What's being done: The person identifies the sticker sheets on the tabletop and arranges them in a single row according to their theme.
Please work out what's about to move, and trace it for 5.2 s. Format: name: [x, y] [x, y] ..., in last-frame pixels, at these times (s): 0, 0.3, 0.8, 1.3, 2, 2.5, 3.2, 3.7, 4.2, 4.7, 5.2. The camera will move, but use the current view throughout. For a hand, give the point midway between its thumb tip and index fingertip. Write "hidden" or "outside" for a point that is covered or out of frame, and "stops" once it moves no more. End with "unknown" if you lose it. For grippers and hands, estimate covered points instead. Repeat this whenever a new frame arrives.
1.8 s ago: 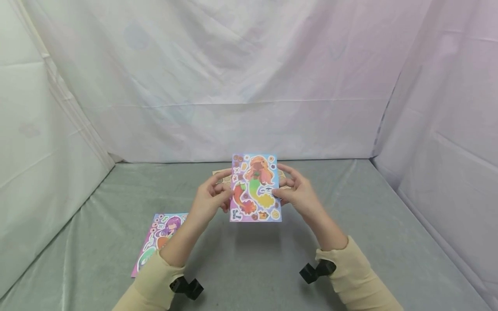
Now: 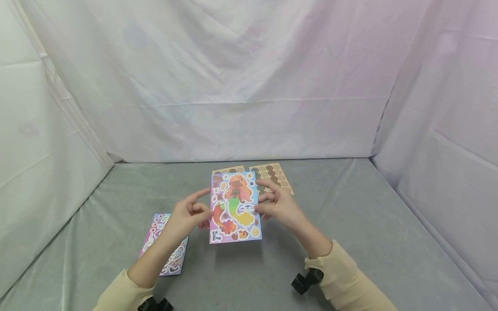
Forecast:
orange-haired mermaid sticker sheet: [235, 206] [233, 209] [228, 216] [226, 219] [225, 223] [224, 225] [219, 232] [218, 235] [217, 237] stops
left hand: [212, 201] [210, 203] [205, 211] [204, 214] [203, 218] [203, 222] [200, 227] [199, 230] stops
right hand: [255, 196] [253, 198] [249, 205] [247, 208] [245, 212] [244, 215] [239, 222] [238, 225] [237, 226] stops

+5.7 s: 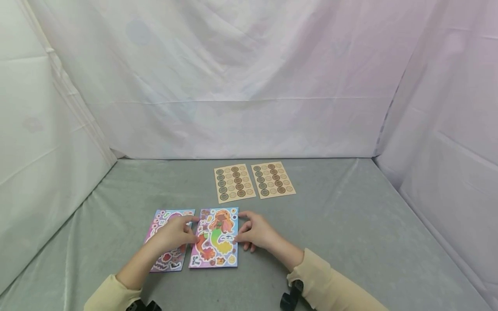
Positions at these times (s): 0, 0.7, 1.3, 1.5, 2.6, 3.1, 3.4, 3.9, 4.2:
left hand: [199, 232] [200, 231] [201, 231] [201, 230] [192, 210] [194, 198] [198, 193] [202, 184] [204, 182]
right hand: [236, 229] [237, 230] [237, 229] [237, 229] [237, 225] [241, 216] [244, 208] [247, 198] [249, 193]

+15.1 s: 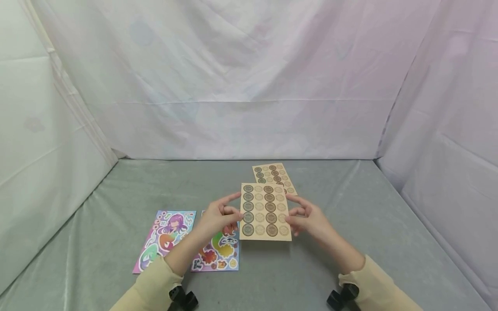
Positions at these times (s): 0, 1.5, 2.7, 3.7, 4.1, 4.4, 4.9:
brown sheet of round stickers: [265, 211] [267, 227] [267, 234] [267, 236] stops
left hand: [242, 206] [245, 222] [246, 230] [247, 233] stops
right hand: [286, 209] [289, 223] [288, 230] stops

